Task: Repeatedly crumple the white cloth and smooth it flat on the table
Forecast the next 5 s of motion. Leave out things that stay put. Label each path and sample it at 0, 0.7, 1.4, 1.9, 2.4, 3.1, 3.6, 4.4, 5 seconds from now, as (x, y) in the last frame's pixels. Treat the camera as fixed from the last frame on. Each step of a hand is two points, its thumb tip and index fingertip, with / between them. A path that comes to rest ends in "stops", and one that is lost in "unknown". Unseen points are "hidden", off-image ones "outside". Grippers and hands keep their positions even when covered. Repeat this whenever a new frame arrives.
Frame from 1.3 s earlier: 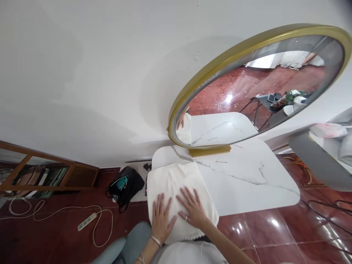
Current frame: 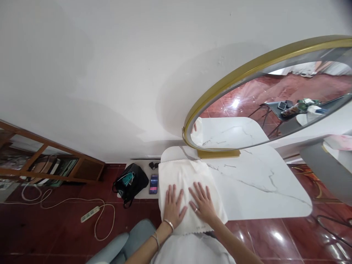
white cloth: (189, 192) (222, 188) (249, 195) (247, 195) (252, 195) (280, 182) (335, 110) (291, 105) (274, 107)
right hand: (191, 201)/(189, 188) (223, 194)/(223, 182) (265, 172)/(261, 168) (259, 163)/(259, 163) (264, 164)/(265, 164) (317, 172)/(304, 167) outside (333, 50)/(315, 43) (314, 45)/(293, 50)

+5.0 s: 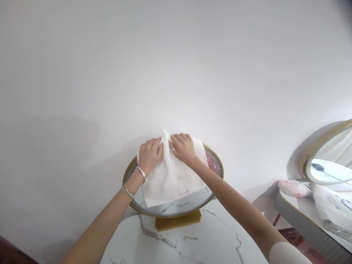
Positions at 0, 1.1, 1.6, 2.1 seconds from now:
white cloth: (172, 172) (197, 175) (196, 177) (203, 210)
left hand: (163, 145)/(164, 139) (209, 156)/(217, 153) (185, 174)/(190, 170) (194, 207)/(198, 209)
right hand: (172, 142)/(172, 142) (211, 170)/(219, 161) (193, 179)/(188, 173) unknown

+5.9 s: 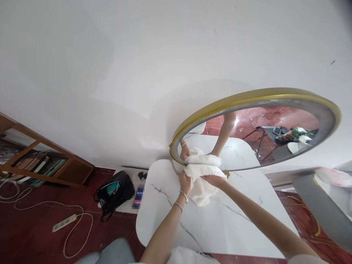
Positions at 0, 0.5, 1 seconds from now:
white cloth: (201, 182) (216, 192) (207, 194)
left hand: (188, 174)/(190, 171) (203, 181)/(203, 172) (195, 182)/(192, 171)
right hand: (203, 176)/(198, 176) (214, 187)/(210, 178) (206, 186)/(205, 179)

